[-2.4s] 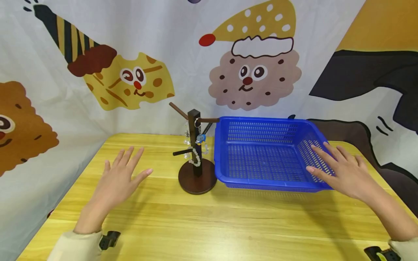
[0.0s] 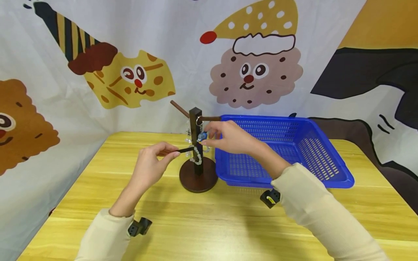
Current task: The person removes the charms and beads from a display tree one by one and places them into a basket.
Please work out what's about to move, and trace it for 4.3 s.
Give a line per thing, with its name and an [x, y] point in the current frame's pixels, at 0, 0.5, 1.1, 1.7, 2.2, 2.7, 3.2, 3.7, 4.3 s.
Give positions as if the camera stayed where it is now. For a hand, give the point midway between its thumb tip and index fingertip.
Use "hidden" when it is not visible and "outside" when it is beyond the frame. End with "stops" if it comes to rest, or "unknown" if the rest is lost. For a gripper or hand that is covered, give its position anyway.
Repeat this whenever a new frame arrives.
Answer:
blue charm keychain: [202, 134] [202, 133] [209, 132] [225, 126] [234, 122] [245, 130] [251, 143] [250, 155] [246, 167]
right hand: [203, 139] [202, 140] [210, 137] [226, 131] [235, 128] [245, 133] [251, 145] [251, 157] [247, 160]

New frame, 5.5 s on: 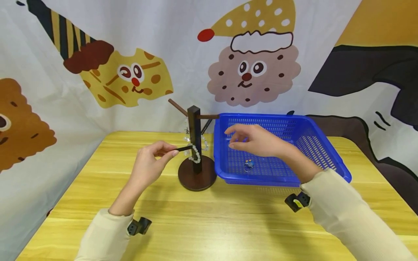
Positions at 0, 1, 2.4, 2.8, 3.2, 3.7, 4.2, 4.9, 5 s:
left hand: [177, 152] [177, 152] [176, 150] [172, 145] [171, 141] [173, 135] stops
right hand: [229, 141] [219, 121] [218, 124] [222, 128] [223, 132] [221, 138] [221, 139] [227, 143] [227, 146]

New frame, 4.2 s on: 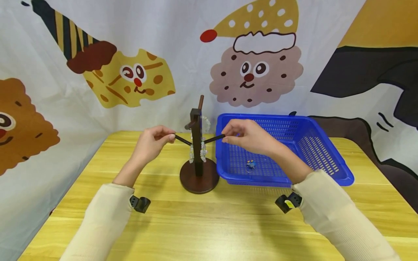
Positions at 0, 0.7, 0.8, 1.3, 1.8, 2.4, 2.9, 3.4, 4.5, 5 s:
right hand: [224, 140] [229, 144] [229, 146] [221, 153] [210, 159] [204, 161] [205, 161] [205, 161] [209, 156] [211, 155]

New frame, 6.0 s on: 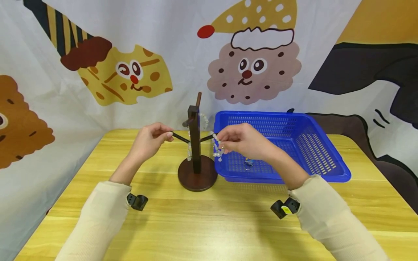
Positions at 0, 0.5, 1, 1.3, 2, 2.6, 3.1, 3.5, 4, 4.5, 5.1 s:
clear bead bracelet with charms: [217, 147] [221, 144] [228, 141] [235, 142] [244, 154] [236, 168] stops
right hand: [221, 144] [226, 140] [235, 136] [241, 135] [249, 149] [247, 153] [240, 143] [231, 138] [222, 136] stops

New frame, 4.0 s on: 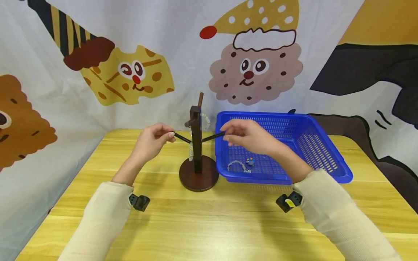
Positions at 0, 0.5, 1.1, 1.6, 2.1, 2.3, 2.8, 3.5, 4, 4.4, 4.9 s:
left hand: [174, 133] [174, 134] [170, 129] [177, 126] [190, 127] [191, 126] [188, 126] [172, 118] [166, 111] [165, 106] [167, 102]
right hand: [224, 136] [223, 136] [223, 136] [223, 137] [223, 137] [223, 137] [223, 138] [216, 146] [209, 150] [204, 152] [200, 153]

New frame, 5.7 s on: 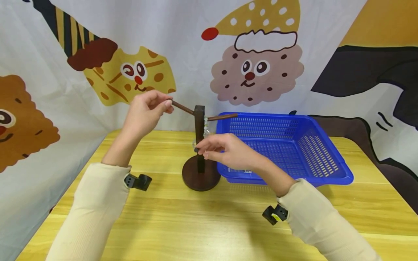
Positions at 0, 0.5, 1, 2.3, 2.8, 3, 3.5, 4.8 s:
clear bead bracelet with charms: [206, 128] [206, 128] [206, 128] [207, 133] [211, 133] [214, 133] [219, 130] [235, 129]
right hand: [201, 153] [210, 144] [211, 139] [210, 142] [216, 140] [218, 139] [224, 137] [245, 130]

